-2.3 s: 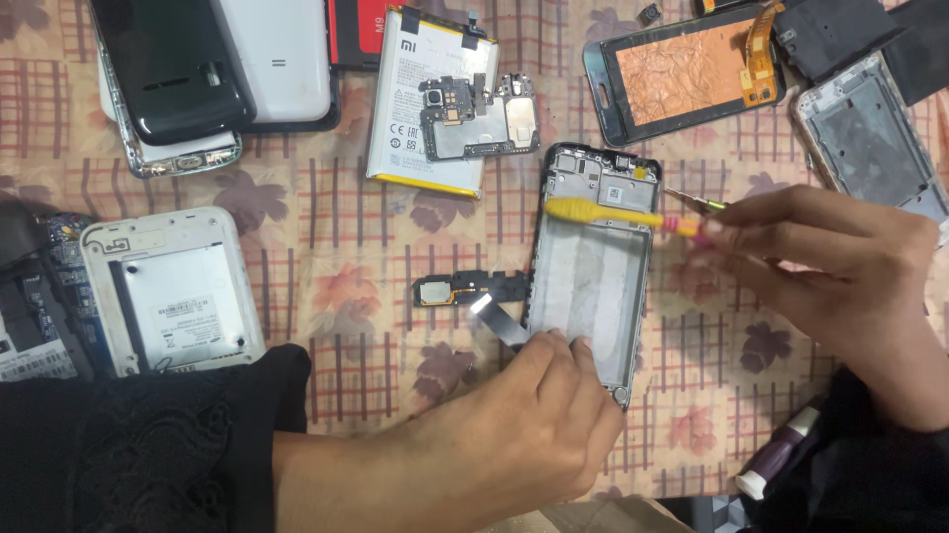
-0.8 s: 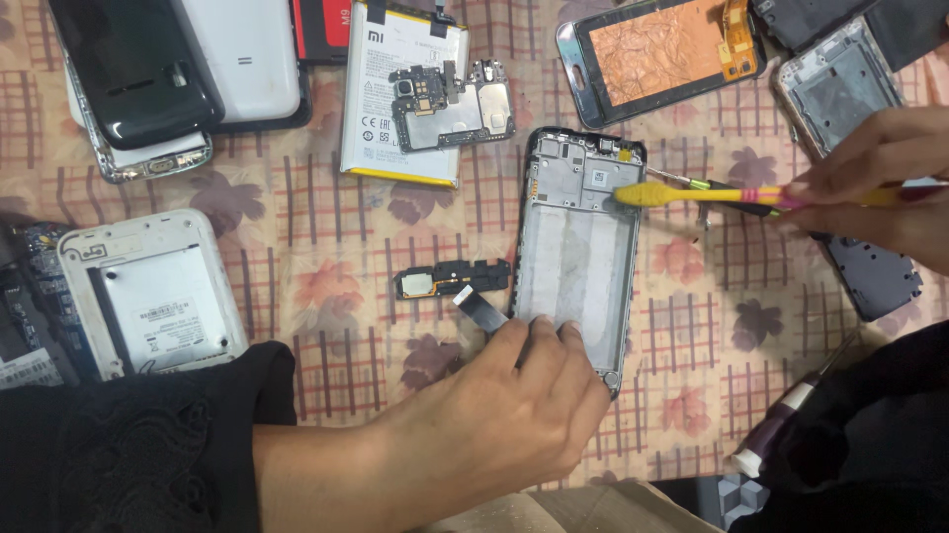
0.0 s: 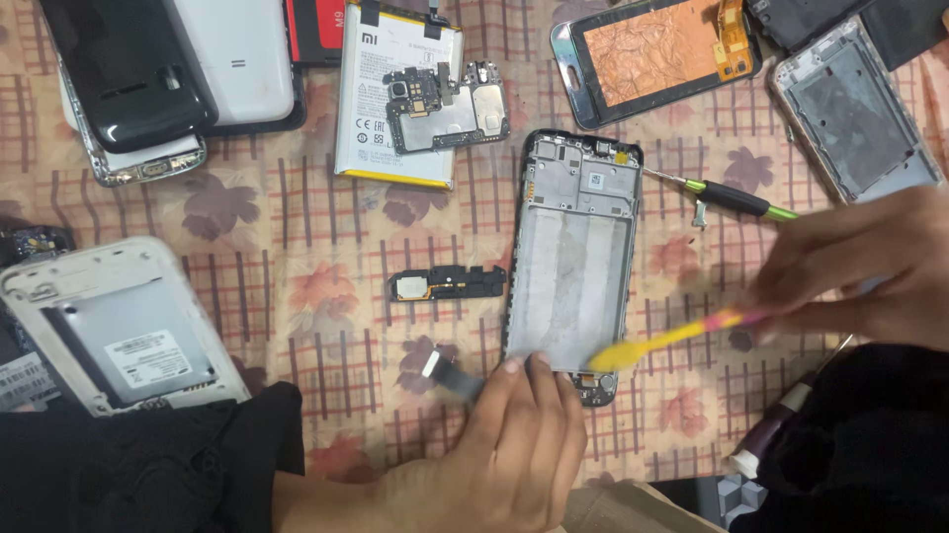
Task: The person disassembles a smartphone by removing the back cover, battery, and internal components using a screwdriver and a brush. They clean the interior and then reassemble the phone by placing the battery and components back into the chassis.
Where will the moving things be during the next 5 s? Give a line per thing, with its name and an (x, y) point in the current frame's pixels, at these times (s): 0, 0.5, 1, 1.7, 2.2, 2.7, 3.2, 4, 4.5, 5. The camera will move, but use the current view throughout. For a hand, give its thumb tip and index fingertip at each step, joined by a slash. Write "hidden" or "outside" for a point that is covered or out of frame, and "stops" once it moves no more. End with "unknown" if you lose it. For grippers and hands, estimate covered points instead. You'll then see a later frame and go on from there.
yellow and pink toothbrush: (722, 320) (692, 216) (673, 221) (658, 267) (658, 275) (683, 187) (678, 195) (642, 359) (641, 338) (701, 349)
small charging port circuit board: (593, 389) (593, 389) (593, 389) (593, 389) (593, 389) (593, 390) (596, 422) (425, 132) (424, 145) (424, 145)
left hand: (545, 439)/(547, 377) (544, 445)/(539, 390) (561, 426)/(565, 379) (558, 445)/(555, 392) (557, 435)/(559, 369) (551, 419)/(553, 380) (561, 422)/(555, 390) (363, 143)/(373, 125) (514, 383)/(601, 332) (504, 380)/(590, 330)
right hand: (760, 284)/(763, 286) (713, 251)/(719, 240) (716, 235)/(720, 221) (692, 274)/(697, 263) (694, 271)/(708, 269) (706, 213)/(722, 195) (709, 223)/(720, 206) (701, 360)/(703, 348) (700, 349)/(693, 336) (716, 337)/(728, 340)

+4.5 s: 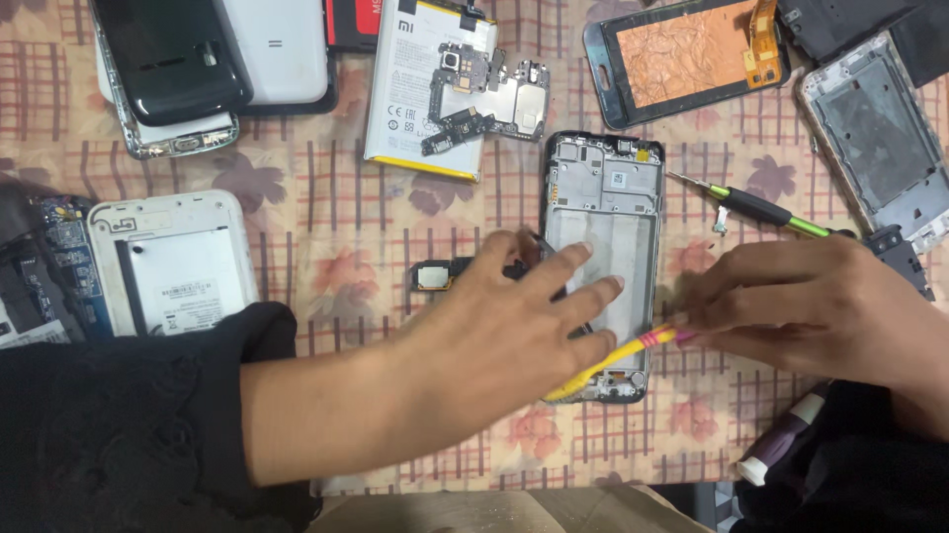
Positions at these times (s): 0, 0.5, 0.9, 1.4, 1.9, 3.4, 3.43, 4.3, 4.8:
yellow and pink toothbrush: (661, 336) (722, 350) (758, 321) (873, 100) (867, 94) stops
small charging port circuit board: (457, 132) (457, 132) (457, 132) (457, 132) hidden (610, 392) (610, 392) (606, 379) (610, 381)
left hand: (531, 374)/(621, 328) (521, 371)/(610, 325) (516, 367)/(604, 325) (488, 273)/(568, 178) (409, 173)/(421, 145) (559, 460)/(544, 435) (562, 462)/(544, 435) (553, 423)/(541, 412) (549, 426)/(554, 404)
right hand: (718, 351)/(712, 338) (736, 341)/(747, 343) (773, 336)/(774, 333) (854, 136)/(872, 128) (774, 186)/(785, 176) (636, 386)/(631, 362) (635, 386)/(631, 362) (630, 419)/(642, 385) (651, 410)/(659, 398)

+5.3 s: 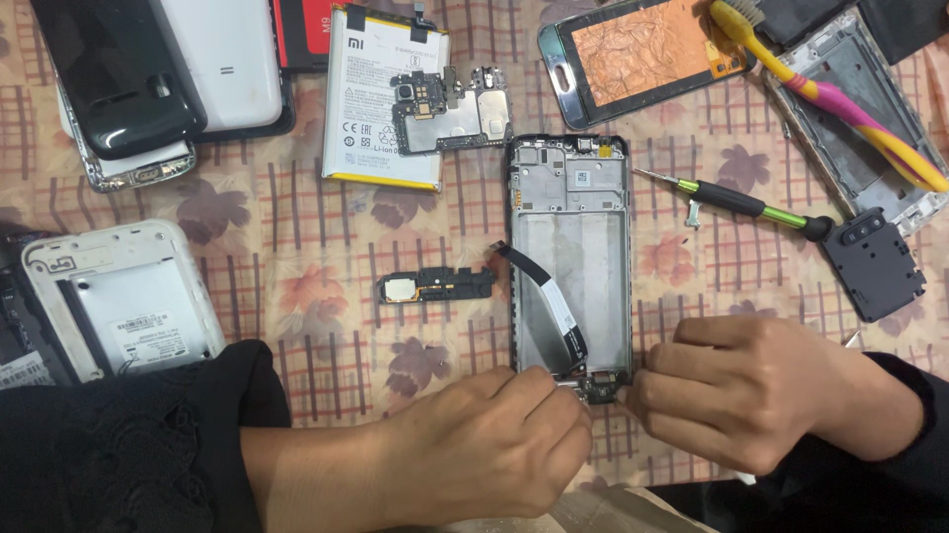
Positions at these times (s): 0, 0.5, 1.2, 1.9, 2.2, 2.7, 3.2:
left hand: (540, 446)/(539, 425) (544, 437)/(544, 418) (535, 429)/(533, 407) (538, 449)/(522, 429) (548, 456)/(522, 427) (552, 468)/(519, 432) (552, 470)/(519, 433)
right hand: (651, 408)/(653, 390) (643, 406)/(641, 389) (651, 397)/(632, 379) (631, 388)/(627, 374) (639, 396)/(633, 375) (664, 418)/(637, 385) (661, 420)/(642, 389)

